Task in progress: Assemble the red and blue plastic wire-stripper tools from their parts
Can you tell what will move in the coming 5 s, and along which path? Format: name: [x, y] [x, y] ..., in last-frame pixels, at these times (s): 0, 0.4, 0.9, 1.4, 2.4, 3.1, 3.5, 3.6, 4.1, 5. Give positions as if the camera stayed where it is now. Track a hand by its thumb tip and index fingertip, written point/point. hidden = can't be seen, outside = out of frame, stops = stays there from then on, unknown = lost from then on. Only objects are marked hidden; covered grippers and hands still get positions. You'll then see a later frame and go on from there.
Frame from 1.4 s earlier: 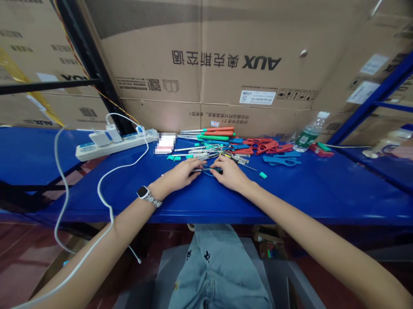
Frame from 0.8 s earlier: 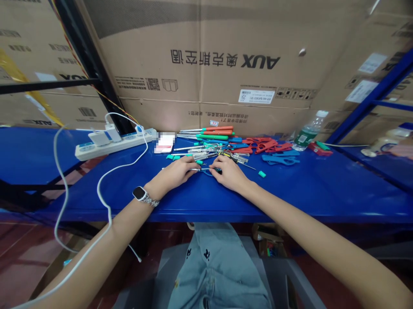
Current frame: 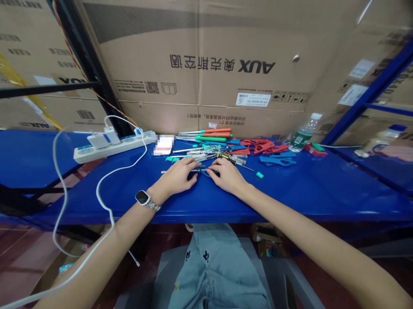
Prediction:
blue tool body with long metal tube: [203, 172] [213, 173] [213, 173] [213, 173] [213, 173] [213, 173] [211, 173] [212, 173] [214, 171] [215, 173]
blue plastic handle shell half: hidden hidden [230, 148] [229, 148] [213, 164] [213, 171] [213, 172] [213, 172] [217, 171] [217, 172]
left hand: [197, 174]/[203, 168] [198, 165]/[205, 162] [223, 151]/[223, 149] [222, 148]/[222, 148] [208, 152]/[199, 163] [200, 160]/[204, 162] [208, 173]/[208, 169] [211, 178]/[210, 169] [216, 178]/[211, 171] [217, 180]/[212, 172]
right hand: [207, 170]/[207, 171] [216, 160]/[213, 165] [236, 150]/[231, 148] [234, 148]/[231, 147] [217, 172]/[212, 159] [217, 178]/[214, 171] [216, 179]/[213, 170] [217, 178]/[213, 170] [219, 176]/[216, 170] [220, 175]/[220, 171]

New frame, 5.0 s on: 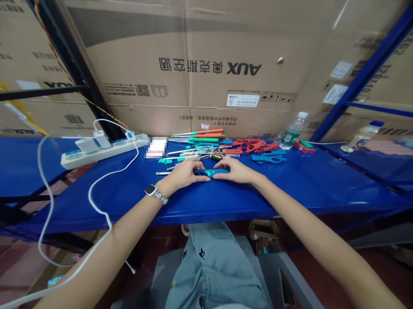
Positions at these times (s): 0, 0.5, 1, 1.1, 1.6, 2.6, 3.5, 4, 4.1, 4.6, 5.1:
blue tool body with long metal tube: [209, 173] [207, 172] [208, 168] [208, 168] [211, 157] [160, 162] [166, 164] [159, 168] [159, 168] [162, 169] [182, 166]
blue plastic handle shell half: [210, 172] [206, 172] [209, 167] [209, 167] [212, 157] hidden hidden hidden hidden hidden hidden
small green plastic collar: hidden hidden hidden hidden hidden hidden [227, 147] [222, 150] [223, 149] [209, 155] [198, 158]
left hand: [211, 180]/[205, 172] [210, 179]/[206, 170] [204, 170]/[205, 167] [204, 169]/[206, 167] [191, 144]/[184, 155] [179, 152]/[175, 156] [194, 156]/[191, 157] [190, 160]/[186, 163] [190, 160]/[187, 163] [196, 162]/[191, 163] [199, 162]/[200, 151]
right hand: [214, 174]/[213, 170] [211, 166]/[218, 171] [208, 172]/[213, 168] [208, 172]/[210, 168] [213, 162]/[214, 165] [189, 165]/[188, 162] [225, 139]/[223, 147] [221, 142]/[227, 147] [222, 142]/[227, 147] [206, 154]/[215, 152] [195, 149]/[202, 157]

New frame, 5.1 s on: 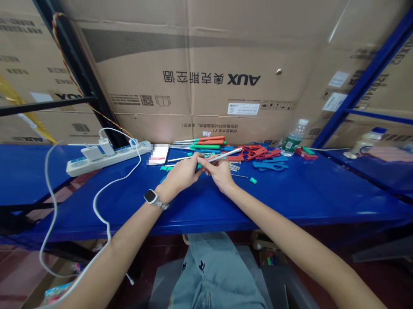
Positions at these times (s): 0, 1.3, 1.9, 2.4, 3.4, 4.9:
blue tool body with long metal tube: [184, 173] [197, 163] [207, 168] [203, 182] stops
small green plastic collar: [200, 166] [207, 153] [199, 155] [186, 183] [181, 191] [181, 191]
black and yellow screwdriver: [220, 172] [220, 172] hidden hidden [215, 168] [211, 149]
left hand: [201, 169]/[202, 159] [218, 150]/[213, 158] [201, 137]/[211, 154] [199, 182]/[195, 178] [200, 154]/[197, 161] [198, 167]/[197, 166]
right hand: [197, 158]/[204, 165] [206, 172]/[213, 168] [201, 171]/[200, 173] [210, 184]/[207, 181] [216, 171]/[217, 169] [197, 158]/[202, 158]

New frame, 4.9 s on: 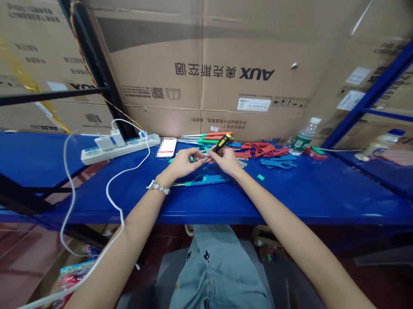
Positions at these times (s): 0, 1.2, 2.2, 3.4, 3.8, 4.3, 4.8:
black and yellow screwdriver: [223, 142] [236, 142] [230, 142] [222, 146] stops
left hand: [207, 161]/[205, 160] [210, 169]/[209, 170] [216, 180]/[211, 173] [214, 182]/[211, 175] [214, 182]/[210, 175] [224, 144]/[218, 140] [230, 139]/[230, 141]
right hand: [206, 152]/[210, 153] [215, 148]/[220, 152] [213, 152]/[218, 154] [209, 158]/[213, 158] [209, 158]/[213, 158] [208, 160]/[212, 159] [213, 154]/[214, 157]

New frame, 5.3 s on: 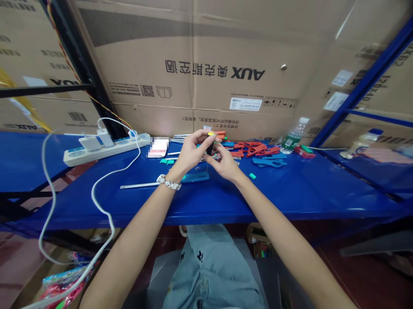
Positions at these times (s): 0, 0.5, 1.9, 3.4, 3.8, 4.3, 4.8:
left hand: [218, 136]/[216, 138] [220, 135]/[217, 136] [222, 137]/[213, 134] [207, 179]/[205, 175] stops

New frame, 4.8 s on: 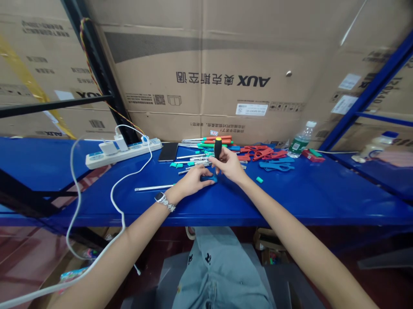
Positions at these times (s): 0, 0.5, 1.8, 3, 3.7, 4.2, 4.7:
black and yellow screwdriver: [217, 149] [228, 155] [217, 150] [213, 150] [223, 150] [215, 152] [222, 154]
right hand: [208, 158]/[219, 159] [220, 156]/[224, 160] [210, 160]/[214, 163] [209, 160]/[213, 163] [211, 157]/[220, 159] [209, 161]/[216, 164] [219, 161]/[228, 167]

